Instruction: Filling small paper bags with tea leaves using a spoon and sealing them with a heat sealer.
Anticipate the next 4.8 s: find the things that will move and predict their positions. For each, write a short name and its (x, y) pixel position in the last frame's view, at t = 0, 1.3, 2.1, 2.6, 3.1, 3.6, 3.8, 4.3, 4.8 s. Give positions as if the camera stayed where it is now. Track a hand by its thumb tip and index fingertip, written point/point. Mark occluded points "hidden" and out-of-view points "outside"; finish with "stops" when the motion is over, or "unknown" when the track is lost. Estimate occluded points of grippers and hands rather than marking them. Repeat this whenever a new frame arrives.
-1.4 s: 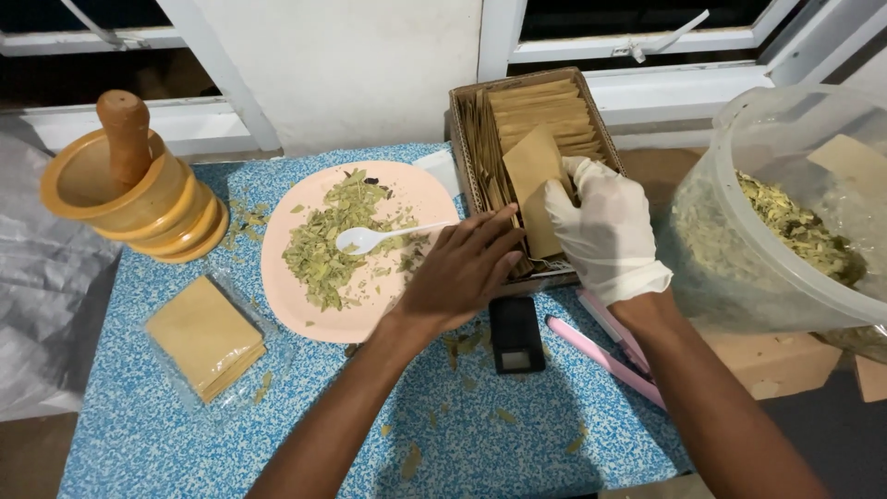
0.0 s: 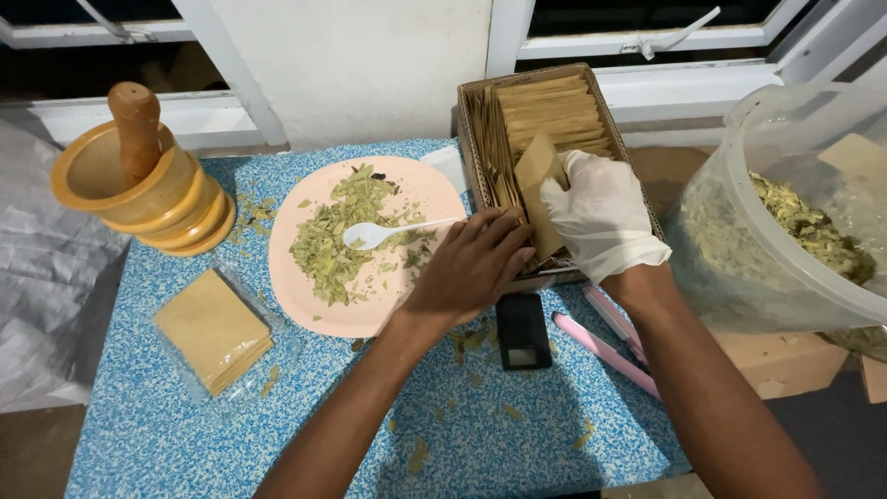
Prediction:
brown paper envelope: (541, 191) (522, 210) hidden hidden hidden hidden hidden hidden hidden
left hand: (531, 254)/(529, 232) (521, 250)/(526, 224) (537, 206)/(532, 162) (535, 211)/(529, 167) (540, 215)/(534, 172) (539, 216)/(534, 175) (540, 216)/(535, 175) (537, 234)/(546, 190) (556, 281)/(550, 248)
right hand: (550, 189)/(568, 184) (518, 211)/(537, 192) (529, 233)/(536, 223) (528, 239)/(542, 235) (533, 252)/(536, 234) (531, 251)/(530, 245) (571, 234)/(571, 227) (550, 285)/(541, 261) (558, 253)/(560, 244)

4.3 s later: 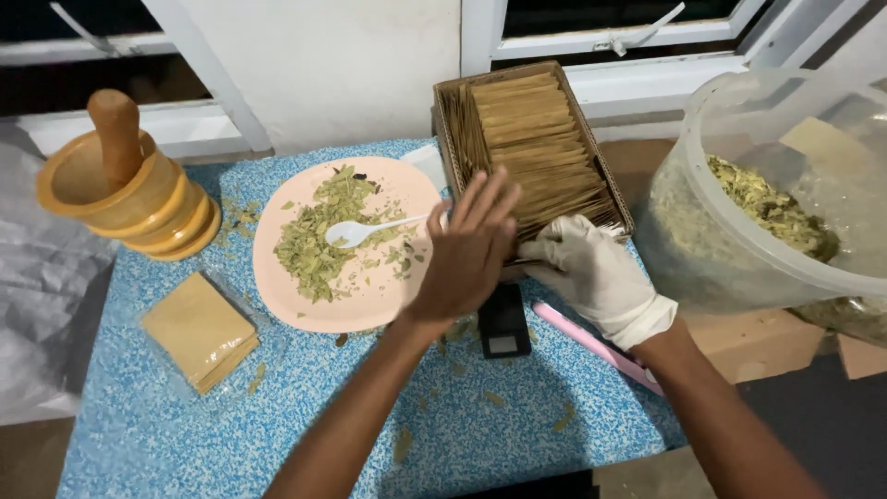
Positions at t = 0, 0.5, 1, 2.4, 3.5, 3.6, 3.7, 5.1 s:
small white tea bag: hidden (525, 251) (485, 267) (396, 303) (391, 299) stops
left hand: (510, 224)/(517, 182) (532, 270)/(525, 238) (483, 270)/(475, 258) (402, 305)/(402, 292) (392, 293)/(395, 286) (391, 293)/(394, 285) stops
right hand: (527, 275)/(519, 252) (531, 243)/(532, 233) (468, 239)/(472, 218) (402, 293)/(408, 284) (402, 297)/(411, 276) (400, 299)/(411, 276) (398, 299)/(408, 279) (392, 299)/(393, 283)

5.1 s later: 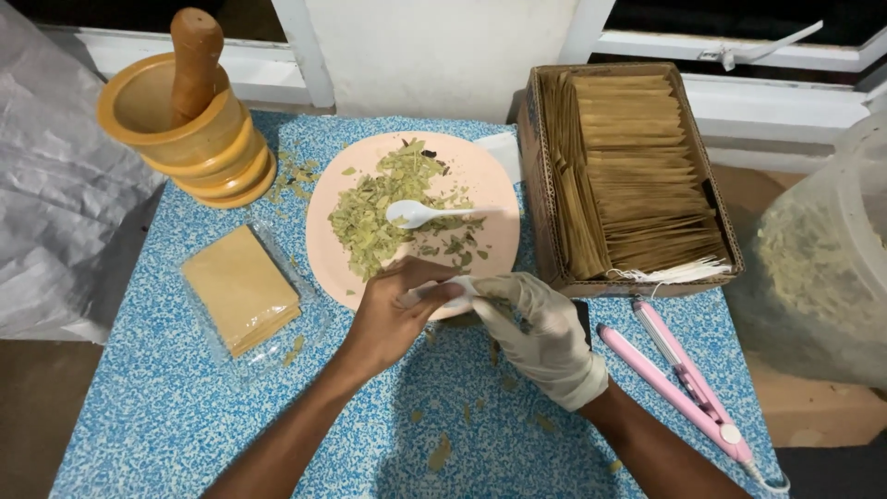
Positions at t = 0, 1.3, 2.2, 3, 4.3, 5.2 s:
small white tea bag: (456, 294) (462, 297) (473, 310) (474, 306) (493, 315) (476, 312)
left hand: (454, 286)/(458, 271) (466, 299)/(456, 287) (464, 296)/(465, 266) (457, 294)/(455, 291) (463, 304)/(471, 304) (471, 307)/(469, 296)
right hand: (463, 297)/(468, 279) (472, 299)/(471, 285) (480, 306)/(469, 295) (461, 313)/(470, 292) (494, 287)/(504, 277) (476, 309)/(489, 298)

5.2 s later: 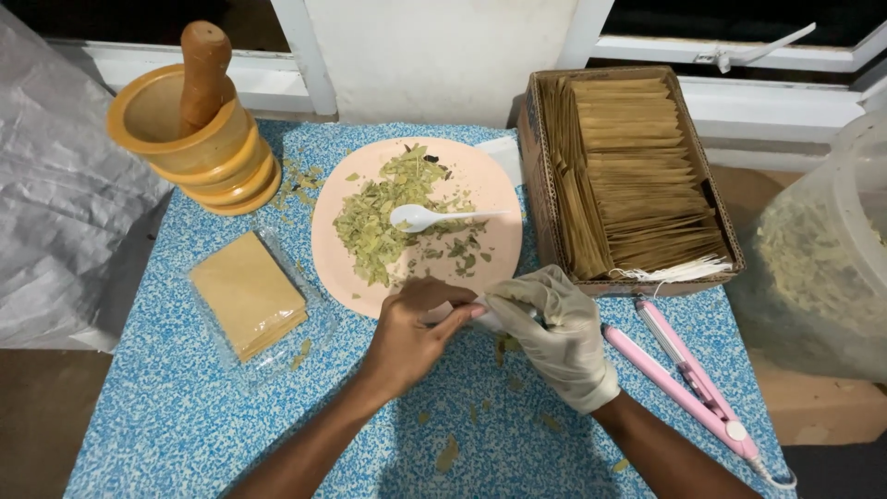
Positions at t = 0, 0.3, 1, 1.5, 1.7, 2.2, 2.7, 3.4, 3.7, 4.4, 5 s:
pink heat sealer: (682, 381) (682, 381) (663, 367) (617, 362) (579, 333) (531, 323) stops
right hand: (479, 312)/(492, 300) (494, 310)/(498, 296) (620, 364)/(644, 313) (572, 375)/(588, 304) (528, 365)/(570, 290) (479, 356)/(508, 289) (490, 351)/(494, 302) (491, 340)/(516, 326) (492, 341)/(526, 334) (494, 338)/(534, 341) (496, 337)/(533, 329)

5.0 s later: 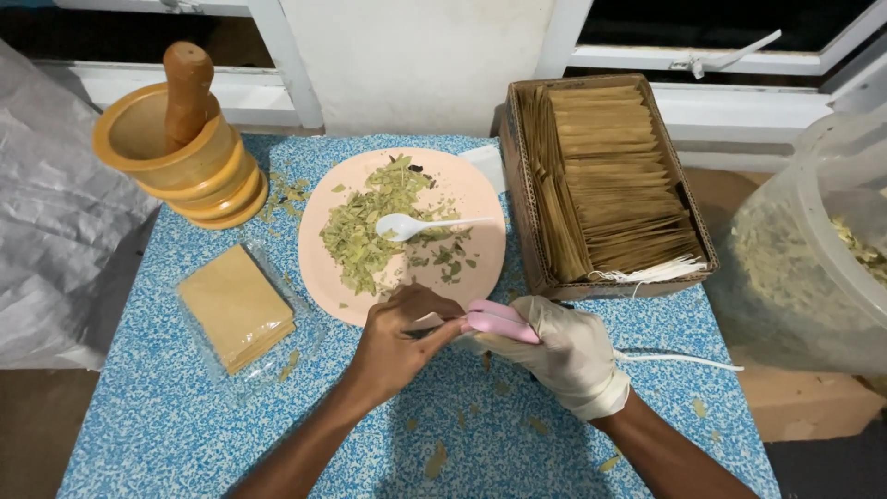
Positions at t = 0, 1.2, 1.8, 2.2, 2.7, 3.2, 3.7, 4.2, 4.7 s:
right hand: (483, 342)/(519, 334) (488, 325)/(512, 319) (489, 329)/(513, 323) (486, 323)/(510, 317) (480, 327)/(506, 320) (487, 326)/(515, 319) (493, 326)/(517, 313) stops

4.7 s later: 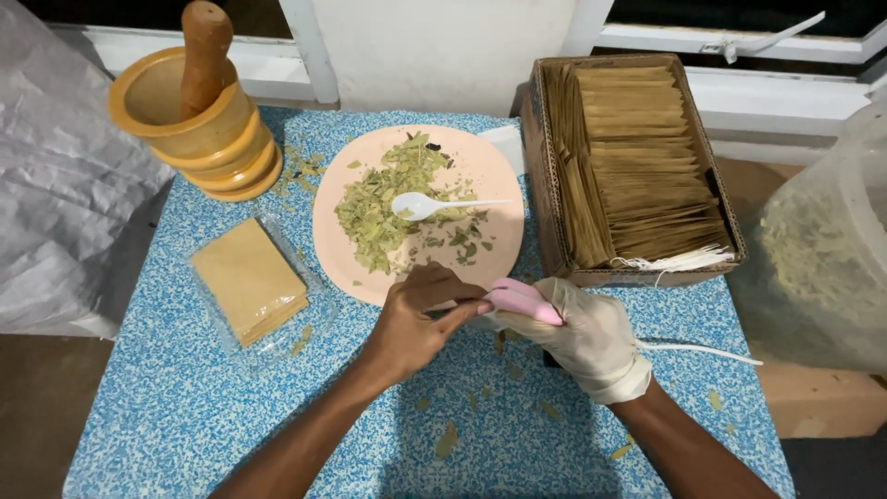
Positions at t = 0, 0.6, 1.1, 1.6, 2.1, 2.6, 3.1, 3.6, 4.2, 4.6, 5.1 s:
small white tea bag: hidden hidden (484, 314) (495, 297) (492, 294) (493, 292) (469, 263) (462, 259) (459, 259) (460, 260) (485, 277)
pink heat sealer: (539, 306) (540, 305) (539, 305) (571, 315) (666, 344) (660, 348) (685, 373) stops
left hand: (481, 305)/(483, 298) (484, 306)/(485, 302) (480, 306)/(481, 304) (471, 290)/(468, 288) (468, 294)/(465, 282) (467, 292)/(467, 280) (447, 268)/(443, 258) (434, 257)/(434, 248) (439, 259)/(434, 253) (440, 259)/(436, 253) (467, 289)/(443, 270)
right hand: (512, 309)/(536, 299) (512, 308)/(532, 300) (503, 313)/(528, 299) (524, 338)/(552, 291) (629, 361)/(648, 303) (608, 365)/(660, 296) (472, 303)/(500, 243) (488, 255)/(502, 253) (554, 251)/(553, 234) (507, 253)/(526, 232) (477, 281)/(478, 269)

